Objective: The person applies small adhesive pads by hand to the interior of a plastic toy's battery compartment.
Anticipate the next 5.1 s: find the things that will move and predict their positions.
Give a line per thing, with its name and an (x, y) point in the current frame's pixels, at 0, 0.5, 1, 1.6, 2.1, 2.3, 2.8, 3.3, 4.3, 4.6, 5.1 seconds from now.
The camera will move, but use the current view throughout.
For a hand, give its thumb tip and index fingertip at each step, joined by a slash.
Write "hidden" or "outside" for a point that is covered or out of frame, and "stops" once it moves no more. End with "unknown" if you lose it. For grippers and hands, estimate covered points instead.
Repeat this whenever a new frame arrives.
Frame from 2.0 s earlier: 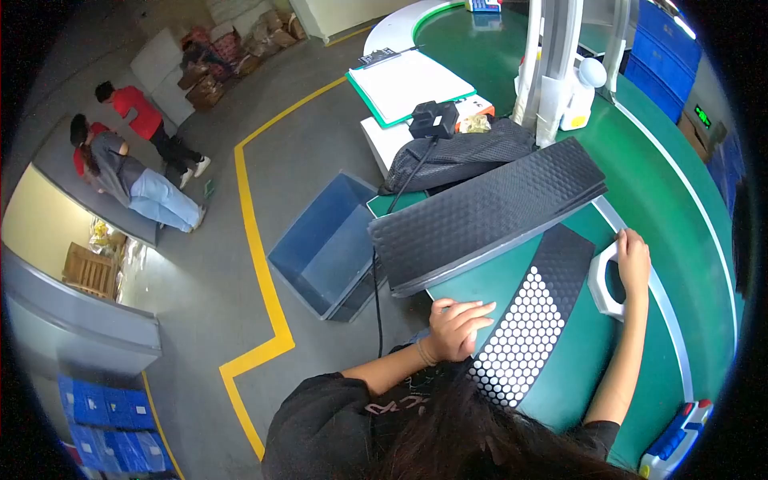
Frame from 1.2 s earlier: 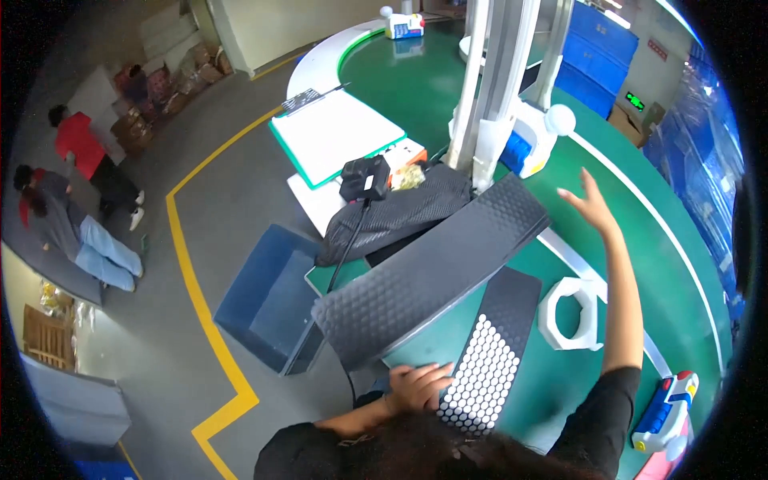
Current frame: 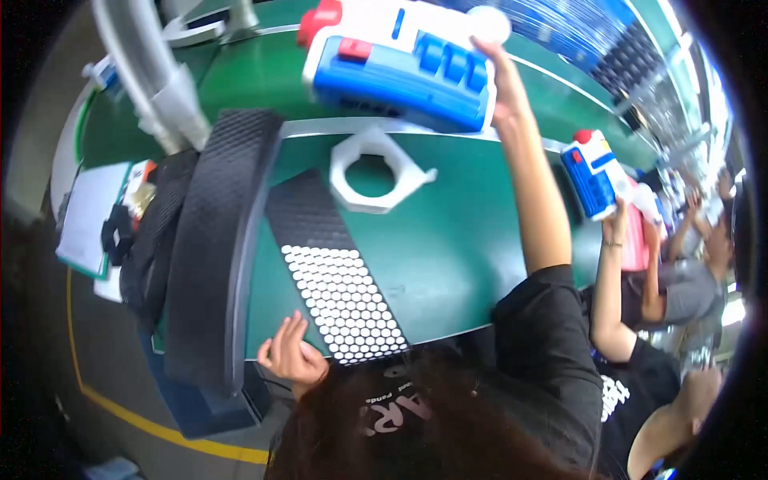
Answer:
blue and white plastic toy: (402, 66) (391, 143) (415, 155) (418, 157) (418, 157) (418, 157) (418, 157) (418, 157) (425, 155) (428, 157) (440, 151)
black sheet of adhesive pads: (332, 274) (332, 274) (336, 266) (357, 286) (358, 278) (356, 264) (364, 259) (366, 271) stops
small round black pad: hidden hidden hidden hidden hidden hidden hidden hidden (392, 174) (403, 167) (409, 159)
left hand: (300, 337)/(302, 322) (347, 302)/(305, 267) (350, 295)/(294, 252) (345, 301)/(329, 271) (368, 302)/(355, 292) (378, 309)/(357, 281) (358, 282)/(349, 281) (334, 249)/(307, 194) (377, 222)/(377, 146) (384, 233)/(394, 152) (423, 218)/(416, 184)
right hand: (474, 41)/(455, 43) (437, 94)/(419, 104) (458, 107)/(443, 123) (406, 282)/(408, 252) (400, 283)/(397, 243) (388, 298)/(372, 269) (367, 301)/(353, 273) (403, 189)/(417, 153) (401, 180)/(423, 182) (411, 178)/(427, 175) (458, 185)/(462, 178)

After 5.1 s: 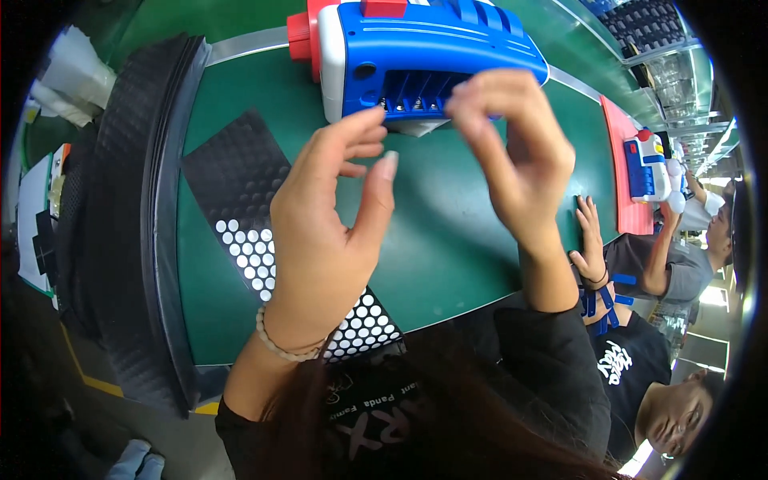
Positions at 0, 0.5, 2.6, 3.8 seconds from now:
blue and white plastic toy: (420, 58) (438, 58) (412, 73) (415, 65)
small round black pad: (364, 72) hidden hidden (348, 92)
left hand: (390, 172)/(375, 115) (365, 73)/(374, 25) unknown
right hand: (453, 117)/(460, 108) (542, 94)/(546, 80) (499, 106)/(510, 79) (547, 129)/(563, 96)

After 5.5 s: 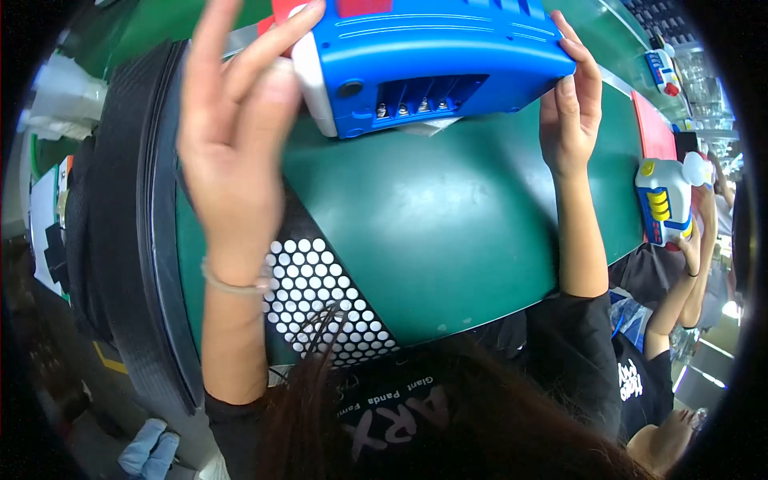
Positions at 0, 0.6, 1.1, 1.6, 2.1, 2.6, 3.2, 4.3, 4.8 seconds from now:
blue and white plastic toy: (426, 58) (402, 43) (388, 50) (371, 55) (372, 65) (370, 67) (377, 73) (442, 30) (376, 47)
left hand: (272, 72)/(239, 3) (239, 295)/(190, 257) (360, 138)/(278, 11) (299, 108)/(304, 41) (291, 118)/(299, 42) (304, 117)/(293, 36) (312, 121)/(292, 43) (288, 117)/(261, 47) (206, 200)/(178, 125)
right hand: (561, 76)/(559, 35) (398, 176)/(371, 157) (393, 33)/outside (384, 31)/outside (383, 39)/outside (375, 46)/outside (370, 72)/(319, 17) (318, 93)/(298, 26) (367, 55)/(298, 2)

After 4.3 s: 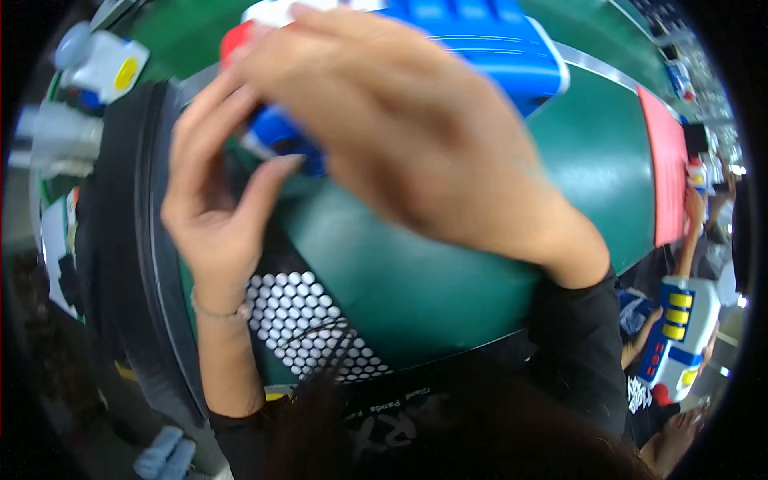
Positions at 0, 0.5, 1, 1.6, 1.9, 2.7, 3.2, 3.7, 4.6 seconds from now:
blue and white plastic toy: (438, 54) (371, 79) (382, 75) (382, 75) (382, 75) (382, 75) (391, 95) (377, 107) (426, 106)
black sheet of adhesive pads: (294, 300) (294, 300) (267, 302) (262, 298) (254, 280) (294, 271) stops
left hand: (288, 158)/(253, 90) (214, 247)/(180, 173) (230, 321)/(225, 295) (299, 344)/(282, 334) (292, 333)/(286, 329) (268, 256)/(216, 177) (322, 244)/(278, 151) (311, 244)/(257, 149) (311, 243)/(246, 153)
right hand: (312, 142)/(283, 74) (359, 97)/(278, 51) (317, 319)/(272, 268) (303, 354)/(255, 334) (300, 355)/(260, 331) (368, 184)/(383, 171) (364, 179)/(379, 167) (405, 153)/(441, 135) (509, 151)/(516, 143)

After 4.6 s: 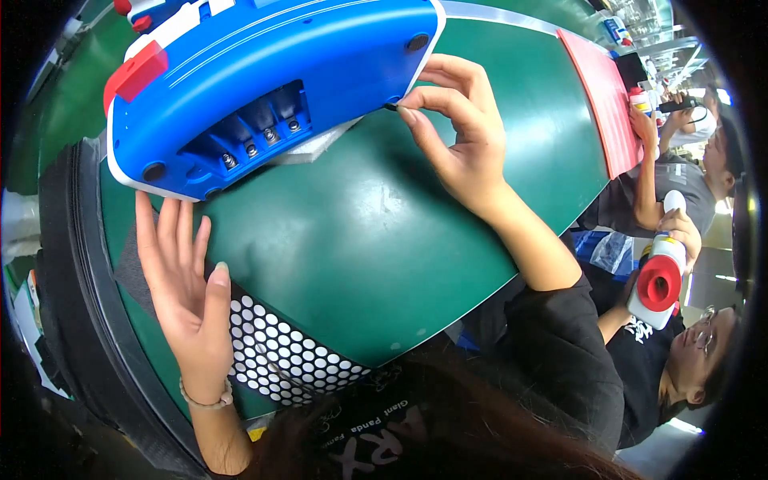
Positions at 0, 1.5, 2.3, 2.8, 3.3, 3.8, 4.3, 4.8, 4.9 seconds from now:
blue and white plastic toy: (270, 96) (532, 36) (561, 42) (560, 50) stops
blue and white plastic toy: hidden hidden hidden outside outside (275, 106) (293, 88) (201, 180) (201, 180)
black sheet of adhesive pads: (258, 334) (258, 334) (258, 334) (258, 334) (258, 334) (258, 334) (258, 334) (258, 334) (218, 308)
left hand: (215, 268)/(140, 198) (306, 309)/(259, 253) (286, 321)/(241, 281) (267, 332)/(234, 296) (265, 328)/(234, 294) (261, 329)/(229, 299) (258, 341)/(183, 331) (222, 328)/(157, 323) (219, 330)/(154, 317)
right hand: (403, 115)/(406, 104) (558, 47)/(522, 45) (517, 76)/(524, 76) outside outside outside outside/(327, 3) (355, 388)/(335, 331) (297, 376)/(241, 328)

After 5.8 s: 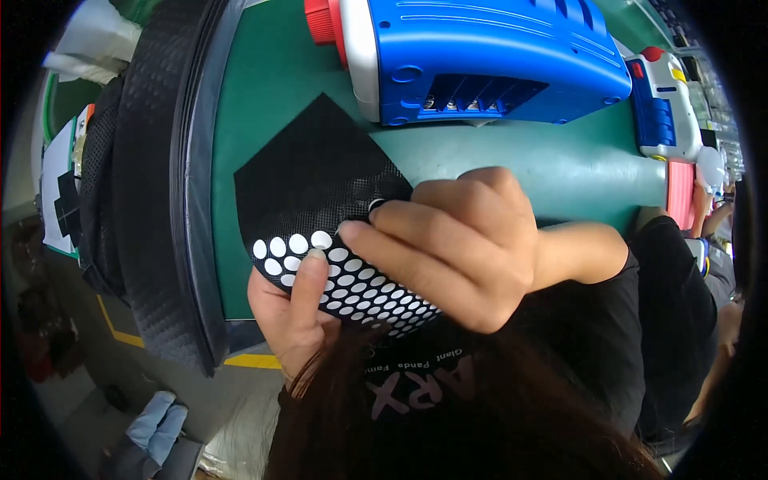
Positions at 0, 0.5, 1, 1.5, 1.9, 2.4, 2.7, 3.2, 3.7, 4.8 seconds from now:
blue and white plastic toy: (474, 60) (474, 60) (474, 60) (475, 34) (491, 35) (477, 41) (484, 46) (492, 97) (483, 35) (483, 35)
black sheet of adhesive pads: (330, 222) (340, 203) (354, 255) (354, 255) (354, 255) (354, 255) (354, 255) (354, 255) (363, 198) (361, 218)
small round black pad: hidden hidden (431, 90) (434, 83) (412, 69) stops
left hand: (309, 255)/(308, 230) (294, 235)/(315, 202) (325, 190)/(203, 150) (412, 195)/(329, 75) (414, 179)/(357, 74) (375, 180)/(305, 94) (378, 177)/(322, 91) (404, 241)/(339, 174) (317, 258)/(252, 202) (356, 271)/(338, 219)
right hand: (401, 258)/(363, 220) (382, 254)/(355, 221) (451, 107)/(470, 63) (452, 96)/(487, 117) (660, 64)/(672, 52) (606, 113)/(617, 99) (594, 111)/(608, 98) (614, 152)/(657, 157) (450, 231)/(438, 141) (442, 252)/(424, 229)

